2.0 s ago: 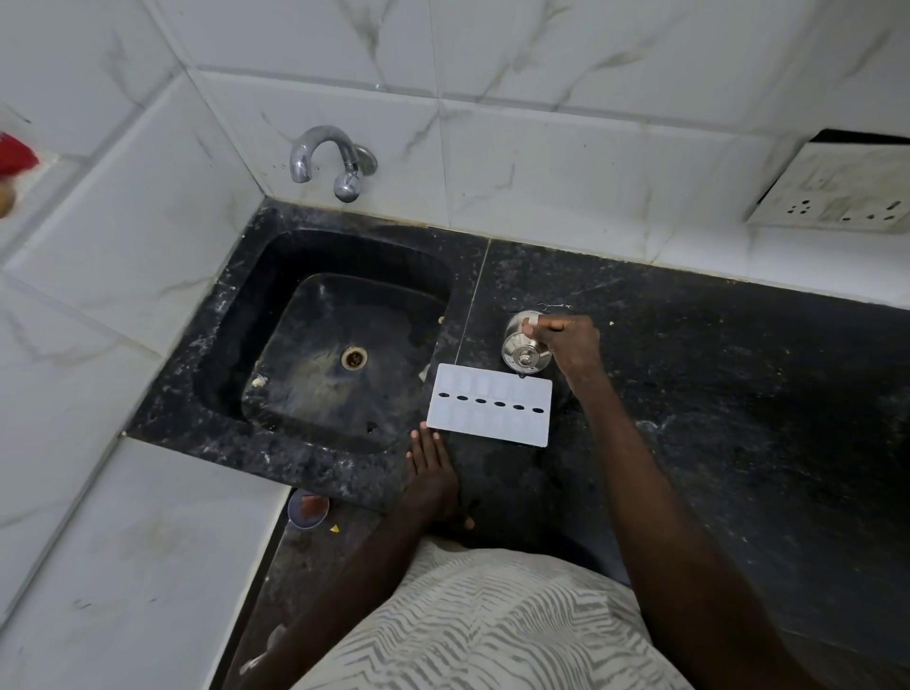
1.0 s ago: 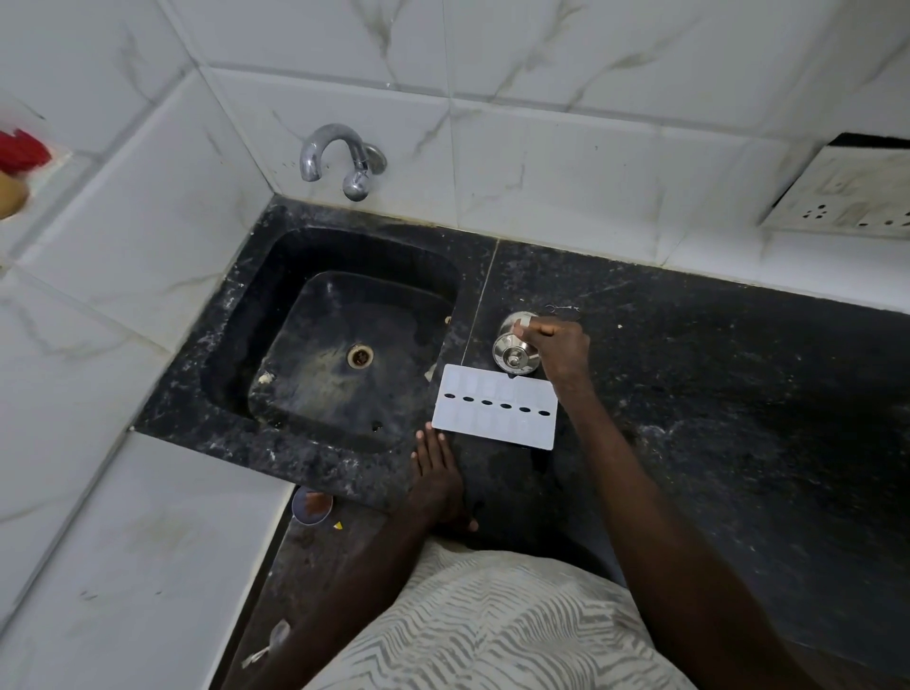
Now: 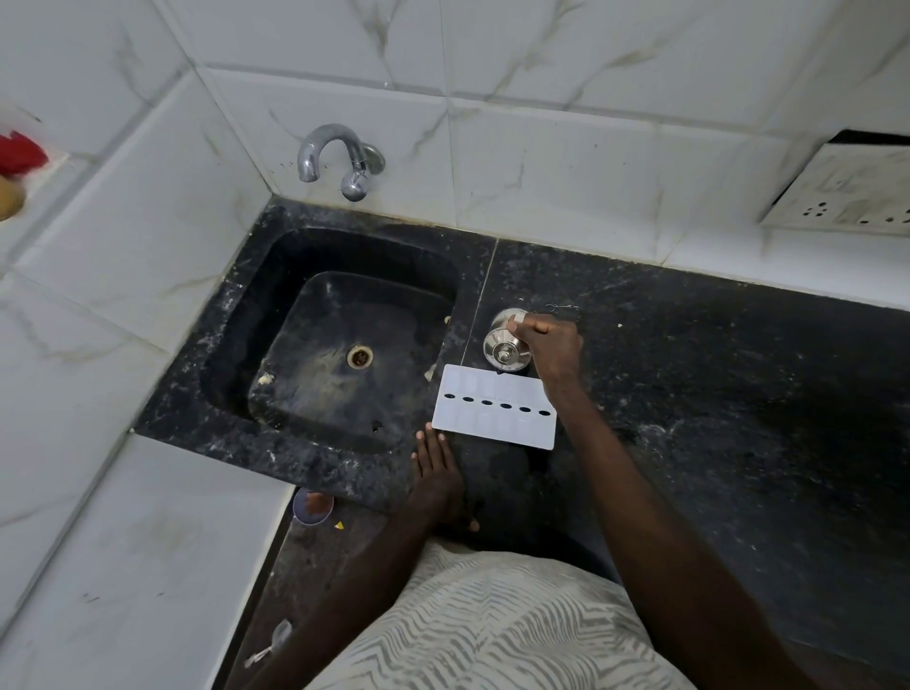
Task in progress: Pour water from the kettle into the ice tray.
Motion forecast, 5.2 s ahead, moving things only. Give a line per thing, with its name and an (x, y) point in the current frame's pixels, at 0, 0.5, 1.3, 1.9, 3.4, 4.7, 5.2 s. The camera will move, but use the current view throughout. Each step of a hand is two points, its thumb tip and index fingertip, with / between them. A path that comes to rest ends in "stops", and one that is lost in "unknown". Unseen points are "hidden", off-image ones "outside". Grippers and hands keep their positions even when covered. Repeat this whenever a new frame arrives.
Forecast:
small steel kettle: (508, 341) (503, 337) (491, 337) (478, 331) (458, 324) (503, 322) (575, 380)
right hand: (512, 328)/(521, 320) (504, 327)/(512, 318) (492, 323)/(500, 319) (479, 324)/(487, 314) (459, 319)/(467, 307) (519, 303)/(526, 304) (584, 363)/(589, 365)

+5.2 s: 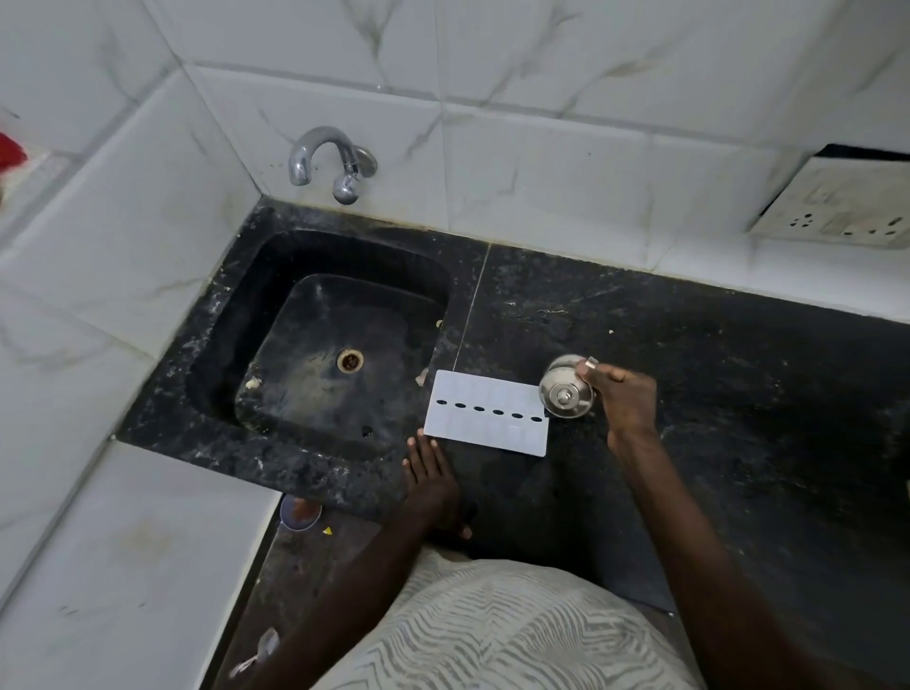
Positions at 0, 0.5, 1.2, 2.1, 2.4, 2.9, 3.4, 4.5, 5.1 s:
small steel kettle: (567, 387) (556, 390) (556, 386) (553, 388) (540, 385) (532, 380) (533, 379) (508, 379) (504, 375)
right hand: (576, 371)/(582, 372) (562, 385)/(568, 372) (557, 387)/(565, 370) (559, 382)/(566, 369) (548, 380)/(553, 368) (535, 382)/(541, 367) (536, 380)/(542, 366) (511, 385)/(515, 368) (508, 378)/(512, 362)

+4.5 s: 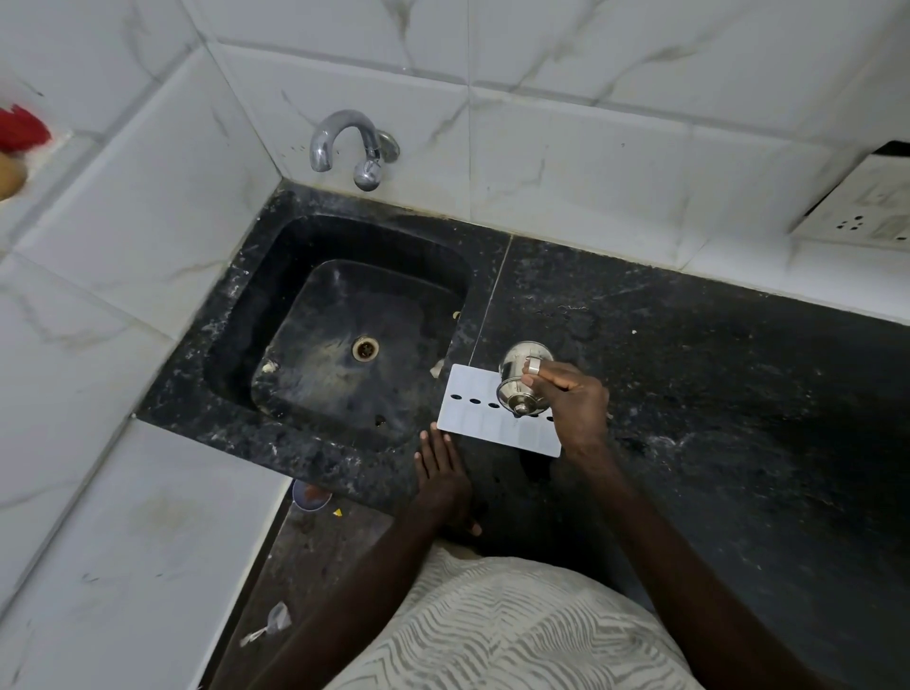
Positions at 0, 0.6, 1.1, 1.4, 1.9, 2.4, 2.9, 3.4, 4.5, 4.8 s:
small steel kettle: (526, 378) (522, 374) (501, 369) (497, 366) (498, 359) (484, 360) (477, 354) (474, 354) (454, 346) (455, 345)
left hand: (485, 534)/(438, 439) (483, 534)/(438, 439) (485, 533)/(438, 439) (485, 533)/(438, 439) (485, 532)/(438, 440) (485, 534)/(439, 439) (485, 533)/(438, 439) (487, 535)/(437, 440) (493, 532)/(435, 439) (506, 534)/(432, 449)
right hand: (528, 385)/(534, 368) (525, 378)/(531, 362) (505, 369)/(510, 354) (500, 371)/(505, 353) (501, 362)/(507, 346) (486, 360)/(491, 344) (478, 361)/(484, 343) (476, 351)/(481, 338) (456, 355)/(462, 337) (458, 353)/(464, 336)

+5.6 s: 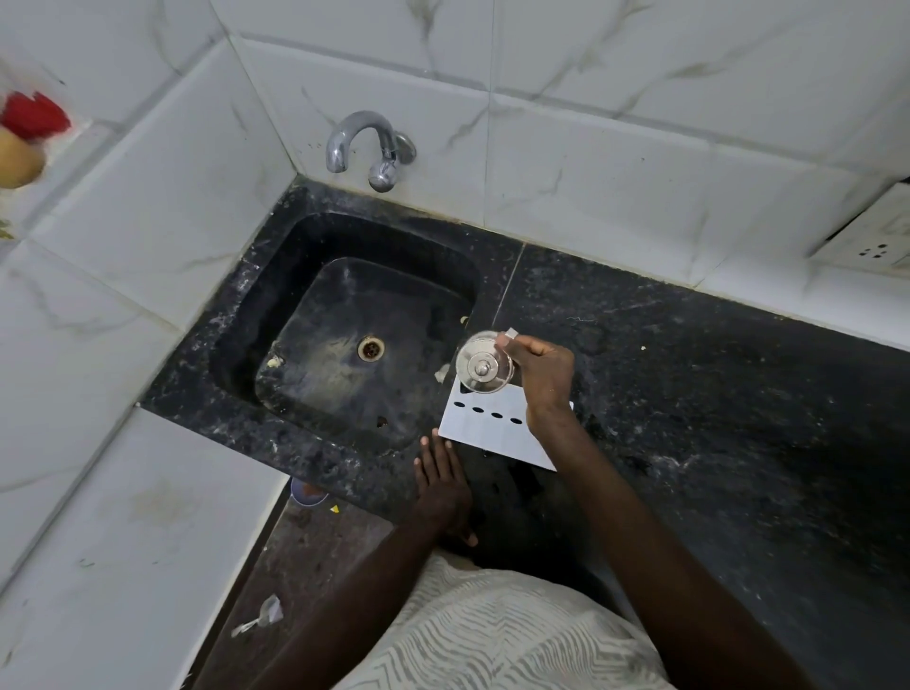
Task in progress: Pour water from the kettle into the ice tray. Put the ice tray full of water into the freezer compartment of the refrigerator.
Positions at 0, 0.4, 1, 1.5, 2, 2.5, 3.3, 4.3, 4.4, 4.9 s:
small steel kettle: (483, 363) (541, 349) (547, 341) stops
white plastic ice tray: (506, 418) (506, 418) (506, 418) (506, 418) (508, 419) (506, 422) (508, 433) (510, 438) (511, 439) (517, 428)
left hand: (490, 550)/(435, 447) (484, 546)/(437, 447) (493, 545)/(433, 448) (483, 545)/(438, 446) (483, 545)/(439, 445) (481, 540)/(437, 441) (443, 423)/(448, 426) (452, 413)/(455, 417) (450, 413)/(453, 416) (449, 406)/(452, 406)
right hand: (500, 342)/(503, 342) (555, 324)/(557, 328) (558, 311)/(561, 316) (554, 315)/(554, 321) (570, 419)/(574, 407) (562, 440)/(565, 425) (558, 454)/(561, 434) (568, 448)/(567, 444) (570, 448)/(568, 445) (586, 436)/(584, 429)

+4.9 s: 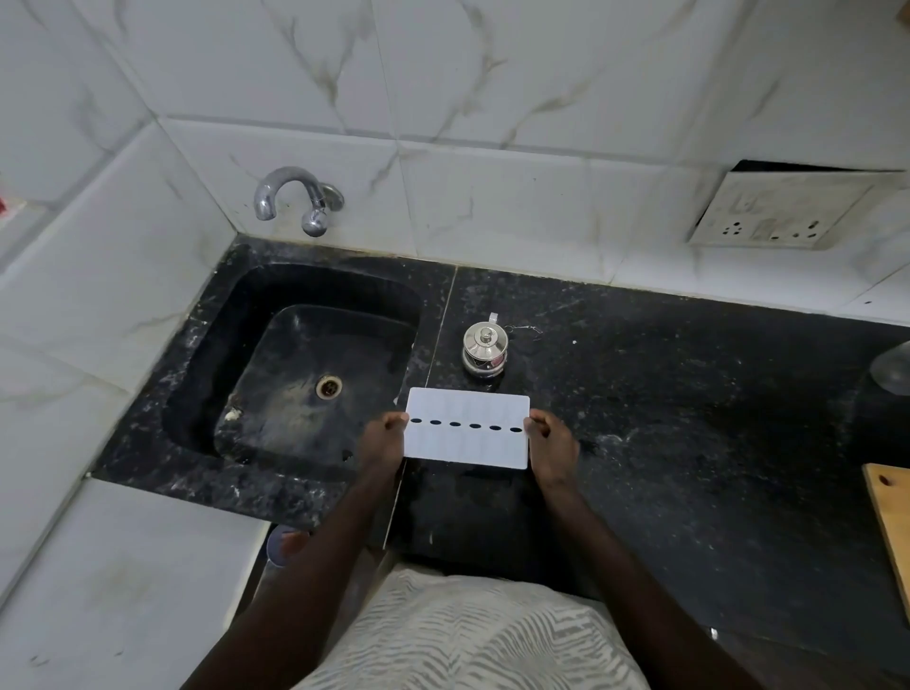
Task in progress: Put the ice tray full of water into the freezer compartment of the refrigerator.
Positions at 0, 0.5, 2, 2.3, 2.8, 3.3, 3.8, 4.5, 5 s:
white plastic ice tray: (466, 427) (456, 398) (325, 514) (295, 567) (270, 636) outside outside outside outside
left hand: (403, 420)/(406, 420) (383, 390)/(388, 394) (236, 466)/(240, 464) (200, 512)/(203, 506) (149, 586)/(168, 583) outside outside outside outside
right hand: (530, 424)/(529, 418) (530, 385)/(523, 381) (436, 490)/(438, 479) (412, 538)/(422, 522) (393, 601)/(400, 579) outside outside outside outside

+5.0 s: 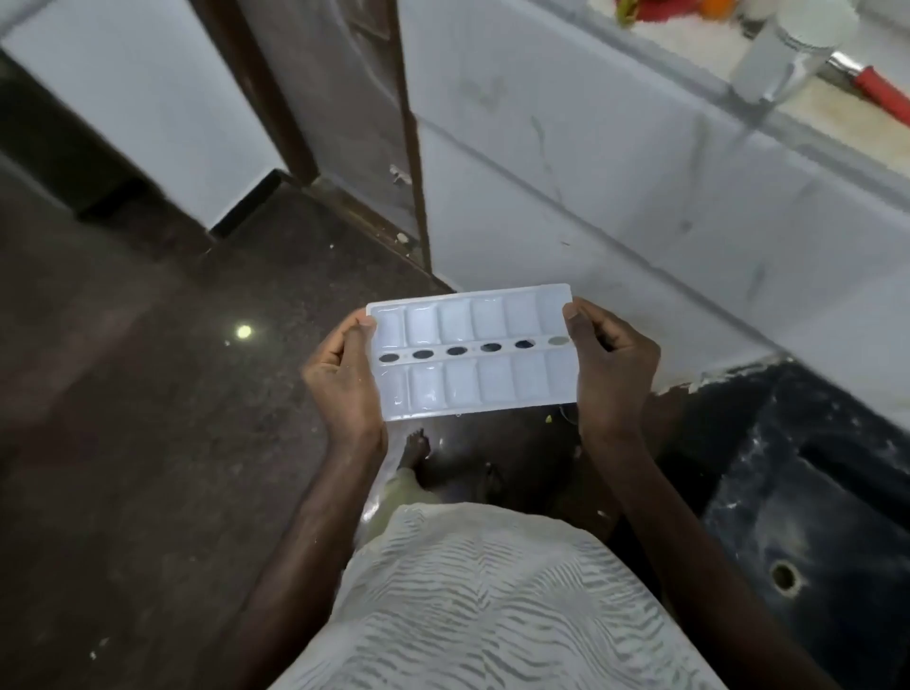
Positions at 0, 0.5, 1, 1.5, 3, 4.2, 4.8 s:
white plastic ice tray: (473, 350) (347, 414) (138, 455) outside outside outside outside
left hand: (366, 329)/(378, 314) (234, 454)/(240, 435) (31, 539)/(33, 525) outside outside outside outside
right hand: (573, 312)/(572, 302) (408, 330)/(409, 317) (168, 360)/(169, 346) outside outside outside outside

